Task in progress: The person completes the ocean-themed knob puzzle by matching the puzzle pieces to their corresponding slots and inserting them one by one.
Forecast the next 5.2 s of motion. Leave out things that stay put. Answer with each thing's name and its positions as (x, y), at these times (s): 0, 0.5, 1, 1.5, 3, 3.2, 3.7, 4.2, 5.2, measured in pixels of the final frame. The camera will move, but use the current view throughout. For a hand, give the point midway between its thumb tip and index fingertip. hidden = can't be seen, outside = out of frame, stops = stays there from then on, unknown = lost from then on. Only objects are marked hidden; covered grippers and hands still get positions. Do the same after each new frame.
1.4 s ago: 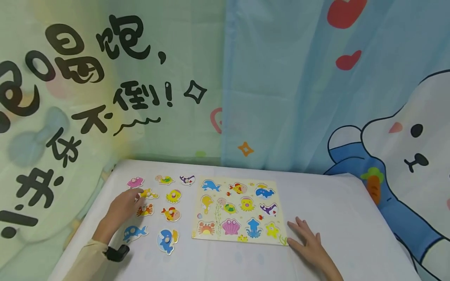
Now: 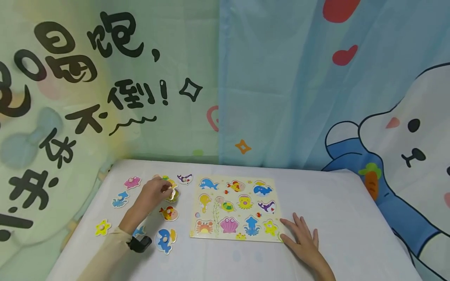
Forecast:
yellow seahorse puzzle piece: (172, 189) (176, 191) (188, 195) (204, 201) stops
left hand: (184, 188) (188, 189) (200, 194) (214, 199) (217, 200) (217, 200) (216, 199) (208, 194) (183, 224)

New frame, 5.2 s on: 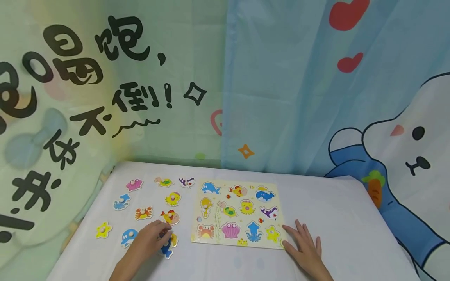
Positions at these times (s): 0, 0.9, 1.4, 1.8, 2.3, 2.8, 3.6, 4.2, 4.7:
blue spouting whale puzzle piece: (169, 245) (169, 245) (169, 245) (168, 244) (169, 239) (185, 229) (218, 218) (245, 205) (260, 195)
left hand: (184, 228) (172, 245) (179, 242) (182, 242) (181, 237) (197, 227) (226, 215) (254, 203) (266, 193)

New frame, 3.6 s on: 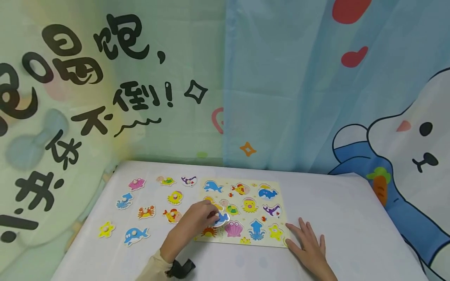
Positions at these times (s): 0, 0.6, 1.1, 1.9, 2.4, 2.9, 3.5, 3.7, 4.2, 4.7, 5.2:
blue spouting whale puzzle piece: (220, 217) (248, 203) (263, 194) (270, 193) stops
left hand: (228, 214) (256, 202) (269, 191) (278, 190) (277, 190) (277, 191) (273, 186) (260, 179) (214, 165) (157, 178) (141, 198)

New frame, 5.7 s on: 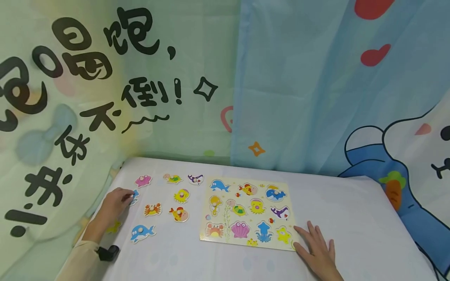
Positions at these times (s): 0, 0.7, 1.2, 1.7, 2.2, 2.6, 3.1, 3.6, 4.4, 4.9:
blue squid puzzle piece: (133, 197) (133, 195) (149, 194) (177, 195) (203, 203) (229, 218) (256, 231) (265, 234) stops
left hand: (147, 195) (147, 192) (162, 192) (189, 193) (216, 200) (241, 214) (266, 224) (275, 229) stops

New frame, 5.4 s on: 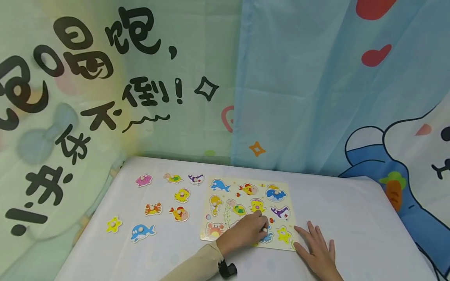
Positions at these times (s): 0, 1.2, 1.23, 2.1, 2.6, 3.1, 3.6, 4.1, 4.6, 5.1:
green turtle puzzle piece: (173, 178) (173, 178) (173, 178) (177, 179) (206, 184) (233, 204) (238, 208) stops
left hand: (274, 228) (212, 179) (208, 178) (187, 175) (215, 181) (240, 201) (246, 204) (250, 206) stops

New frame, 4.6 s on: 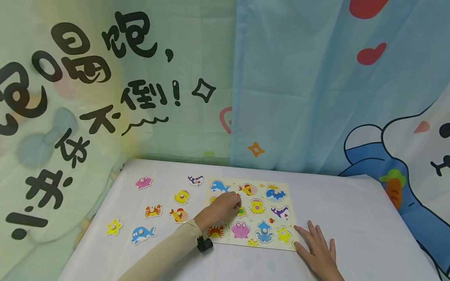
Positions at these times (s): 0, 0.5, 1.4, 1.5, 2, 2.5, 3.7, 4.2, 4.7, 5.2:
red and yellow fish puzzle piece: (179, 215) (179, 215) hidden hidden hidden (179, 216) (198, 210) (224, 198) (241, 190) (249, 190)
left hand: (248, 206) (249, 206) (233, 188) (227, 184) (212, 197) (194, 216) (209, 206) (234, 194) (250, 187) (258, 187)

